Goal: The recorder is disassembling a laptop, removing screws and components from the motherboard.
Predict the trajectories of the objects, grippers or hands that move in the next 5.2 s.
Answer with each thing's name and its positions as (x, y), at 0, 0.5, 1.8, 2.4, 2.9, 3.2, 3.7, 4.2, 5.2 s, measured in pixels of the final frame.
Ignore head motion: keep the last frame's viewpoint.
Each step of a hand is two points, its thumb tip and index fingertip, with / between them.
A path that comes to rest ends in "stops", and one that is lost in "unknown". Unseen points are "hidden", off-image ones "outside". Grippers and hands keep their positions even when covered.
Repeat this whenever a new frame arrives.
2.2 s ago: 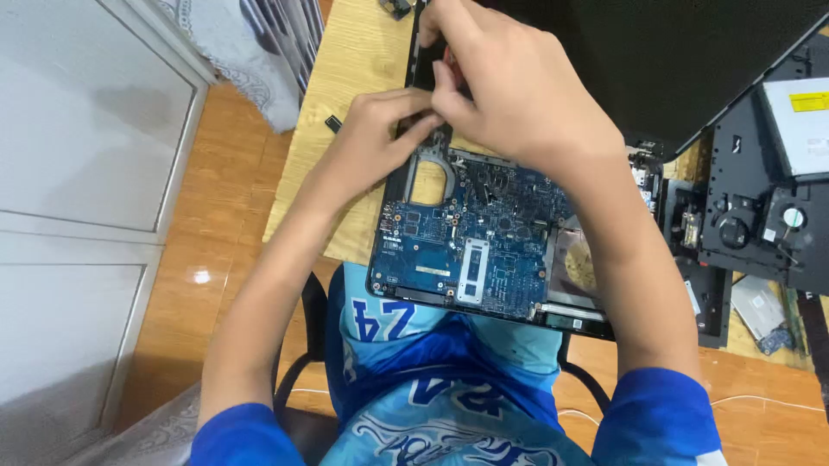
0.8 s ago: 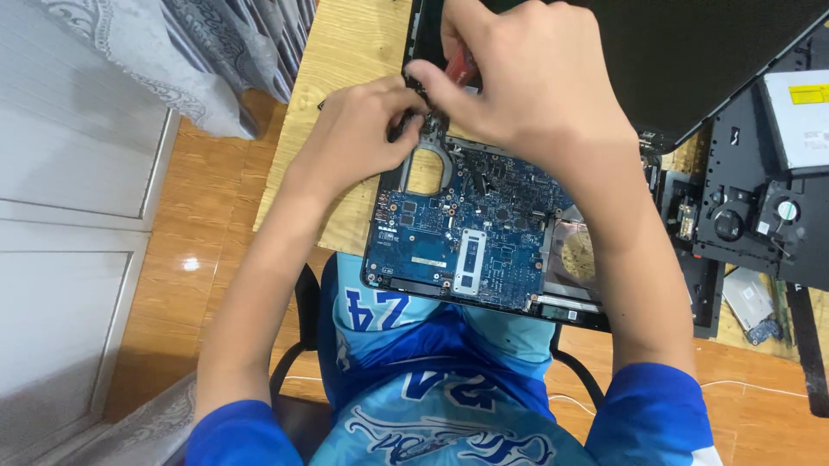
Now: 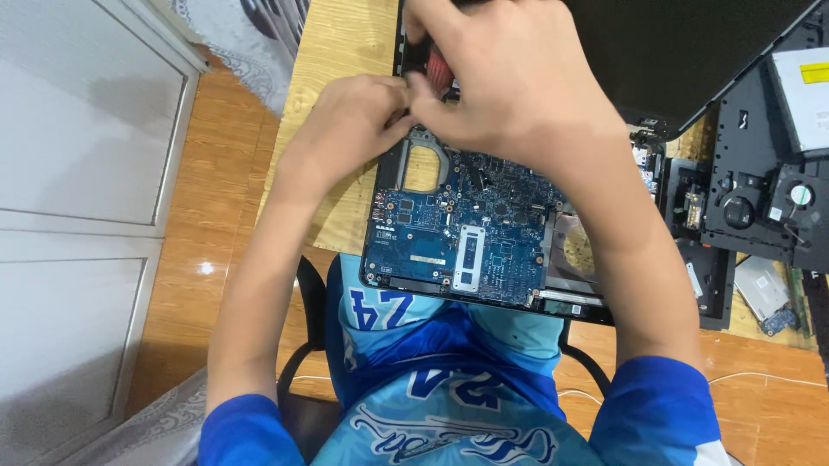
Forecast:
red-handled screwdriver: (439, 70) (444, 66) (440, 66) (519, 93) outside (815, 228) (769, 176) (613, 143) (640, 196)
red screwdriver shaft: hidden hidden hidden hidden (804, 260) (702, 204) (665, 147) (550, 132) (576, 152)
left hand: (415, 117)/(403, 112) (423, 115)/(410, 100) (414, 117)/(408, 107) (454, 128)/(445, 116) (687, 263)/(685, 254) (633, 197)/(635, 181) (493, 117)/(487, 107) (474, 137)/(468, 124) (498, 147)/(494, 125)
right hand: (418, 76)/(420, 34) (424, 81)/(417, 32) (430, 56)/(420, 8) (494, 97)/(517, 61) outside outside (813, 163)/(796, 174) (619, 136)/(618, 132) (638, 194)/(648, 181)

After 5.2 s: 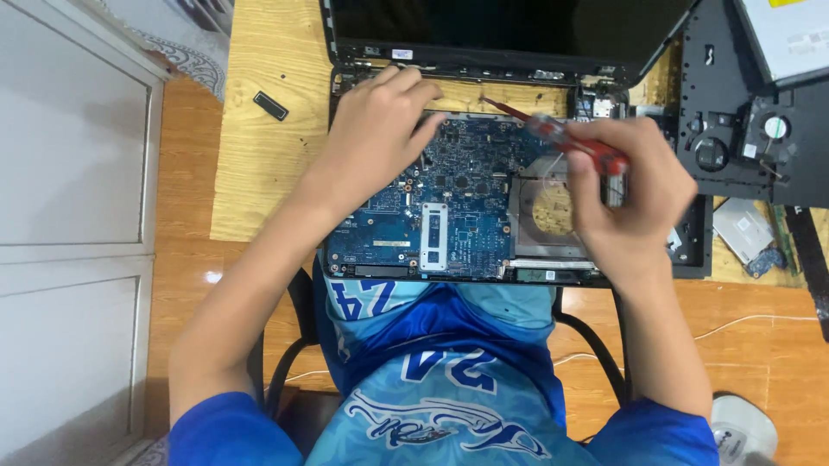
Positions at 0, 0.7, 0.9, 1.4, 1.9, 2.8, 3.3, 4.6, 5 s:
red-handled screwdriver: (576, 145) outside outside (828, 269) (728, 168) (551, 123) (464, 71) (355, 24) (354, 27)
red screwdriver shaft: (506, 110) (765, 234) (759, 242) (742, 221) (554, 117) (444, 135) (397, 111) hidden hidden
left hand: (440, 119)/(433, 98) (673, 204)/(689, 182) (693, 225)/(715, 192) (690, 223)/(754, 185) (566, 133)/(568, 117) (461, 146)/(455, 133) (409, 125)/(403, 100) (346, 78)/(342, 60) (347, 77)/(343, 60)
right hand: (575, 143)/(581, 128) outside outside outside (811, 176)/(756, 153) (619, 105)/(568, 100) (452, 63)/(455, 61) (327, 39)/(339, 22) (329, 45)/(341, 26)

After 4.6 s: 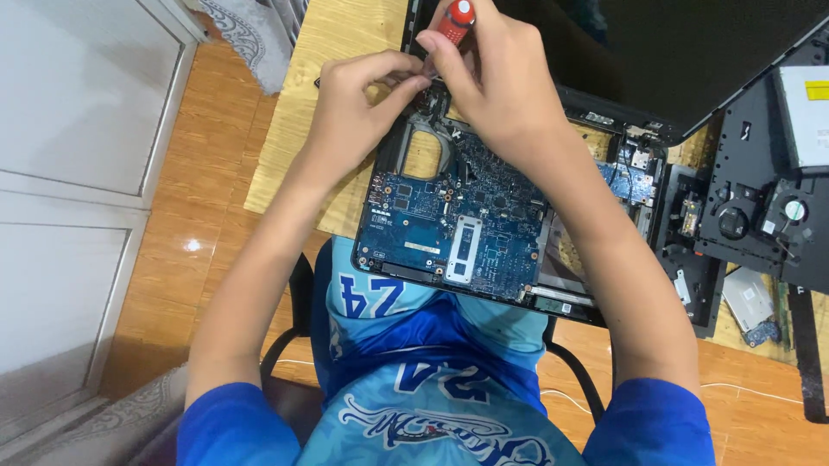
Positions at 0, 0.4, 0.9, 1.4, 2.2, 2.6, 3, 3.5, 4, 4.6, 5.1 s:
red-handled screwdriver: (451, 31) (449, 34) (453, 32) (450, 20) (437, 15) (426, 34) (429, 26) (436, 32) (435, 33) (433, 33) (429, 42)
left hand: (423, 81)/(424, 63) (424, 81)/(425, 63) (425, 83)/(423, 64) (421, 83)/(429, 62) (420, 84)/(418, 70) (428, 94)/(423, 75) (426, 88)/(420, 75) (432, 91)/(411, 80) (435, 82)/(414, 73) (426, 90)/(427, 76) (433, 88)/(420, 78)
right hand: (424, 39)/(440, 25) (425, 45)/(440, 30) (428, 42)/(442, 38) (424, 33)/(445, 16) (407, 34)/(432, 11) (405, 38)/(431, 26) (419, 38)/(428, 29) (429, 43)/(431, 24) (423, 19)/(442, 19) (414, 39)/(436, 28) (420, 39)/(435, 33)

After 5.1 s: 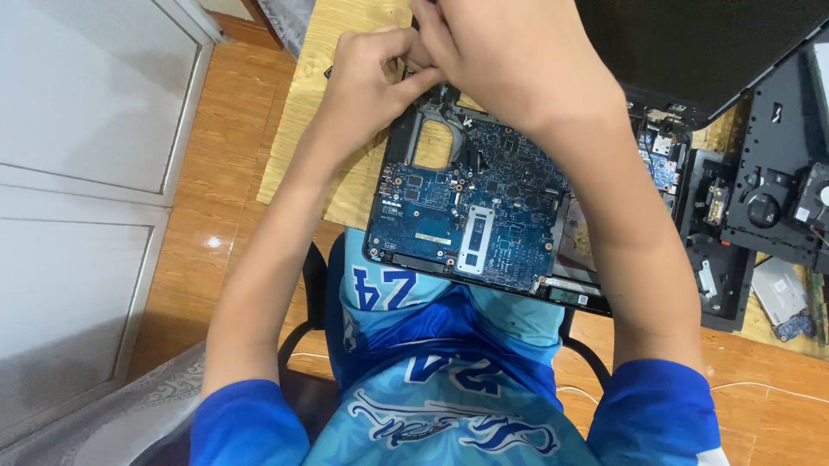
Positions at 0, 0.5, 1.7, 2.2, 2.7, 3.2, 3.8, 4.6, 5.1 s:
red-handled screwdriver: (436, 22) (432, 32) hidden (432, 11) (460, 3) (455, 6) outside outside outside
red screwdriver shaft: hidden hidden hidden hidden hidden (448, 81) (455, 64) (453, 64) (458, 49)
black laptop screen: (661, 44) (661, 44) (661, 44) (661, 44) outside (651, 71) stops
left hand: (440, 73)/(426, 62) (433, 79)/(437, 51) (432, 75)/(426, 54) (432, 68)/(429, 48) (411, 76)/(423, 53) (424, 86)/(425, 60) (418, 73)/(418, 53) (419, 55)/(425, 26) (452, 91)/(445, 58)
right hand: (425, 20)/(442, 13) (427, 33)/(427, 3) (411, 12)/outside (415, 10)/outside outside outside outside outside outside

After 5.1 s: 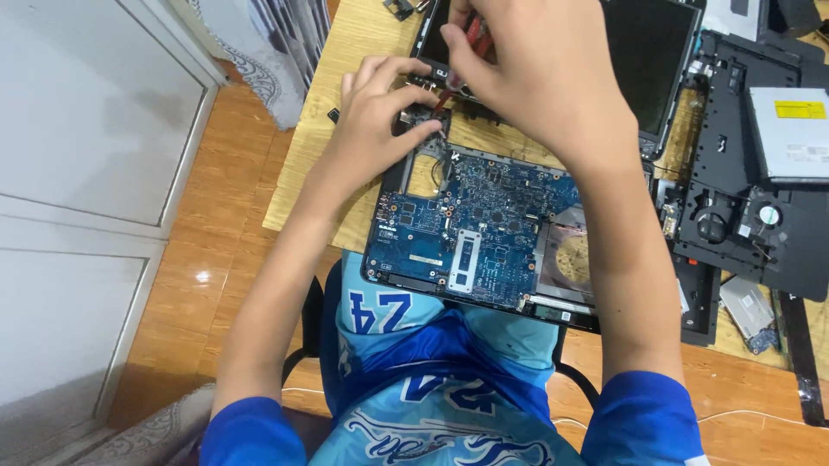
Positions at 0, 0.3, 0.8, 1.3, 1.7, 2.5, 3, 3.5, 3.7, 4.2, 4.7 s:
red-handled screwdriver: (478, 41) (482, 40) (819, 246) (783, 316) (655, 255) (564, 281) (551, 283) (618, 279) (619, 293) (598, 287) (578, 268)
red screwdriver shaft: (443, 100) (447, 104) (713, 211) (728, 266) (610, 218) (546, 227) (538, 221) (599, 219) (608, 221) (599, 219) (585, 203)
laptop base with blue motherboard: (500, 229) (500, 229) (500, 229) (500, 229) (488, 234) (486, 249) (480, 242) (479, 243) (478, 248) (483, 241) (489, 232)
left hand: (441, 134)/(433, 108) (437, 131)/(432, 120) (600, 306)/(602, 296) (591, 310)/(605, 252) (512, 332)/(530, 265) (494, 353)/(528, 287) (510, 326)/(515, 255) (525, 224)/(516, 177) (535, 225)/(515, 179) (533, 218)/(532, 173) (372, 173)/(345, 129)
right hand: (459, 33)/(469, 30) (470, 35)/(480, 33) outside/(826, 263) (808, 325)/(815, 322) (651, 254)/(667, 242) (545, 273)/(562, 249) (530, 268)/(545, 249) (603, 255)/(611, 239) (608, 261)/(618, 246) (577, 263)/(582, 242) (557, 249)/(567, 228)

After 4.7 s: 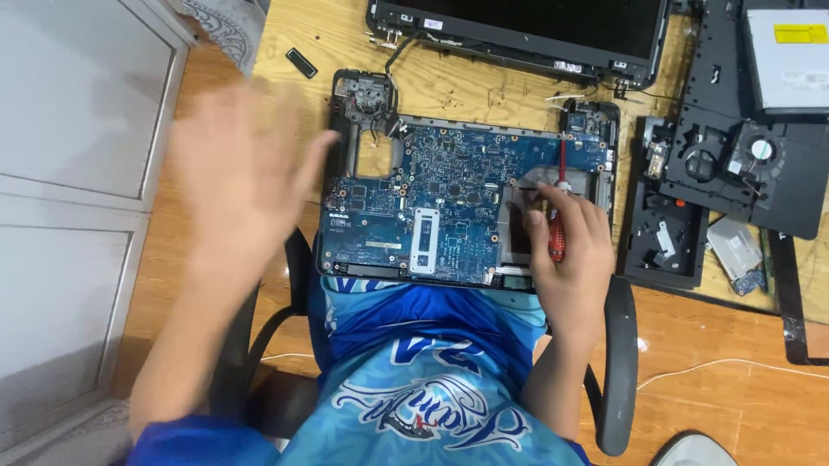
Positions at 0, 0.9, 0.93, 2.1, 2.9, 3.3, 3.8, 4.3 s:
red-handled screwdriver: (557, 230) (566, 227) (566, 227) (548, 242) (526, 243) (520, 250) (521, 252) (515, 248)
red screwdriver shaft: (563, 158) (570, 155) (574, 153) (515, 181) (517, 178) (502, 188) stops
laptop base with blue motherboard: (464, 197) (471, 198) (473, 196) (474, 215) stops
left hand: (322, 142)/(283, 93) (476, 260)/(468, 174) (476, 259)/(467, 173) (456, 222)/(475, 174) (455, 208)/(483, 163) (460, 206)/(491, 161) (458, 200)/(491, 171) (455, 190)/(490, 169)
right hand: (535, 211)/(545, 188) (546, 213)/(552, 191) (546, 213)/(552, 191) (527, 229)/(546, 220) (503, 240)/(524, 232) (500, 242)/(522, 233) stops

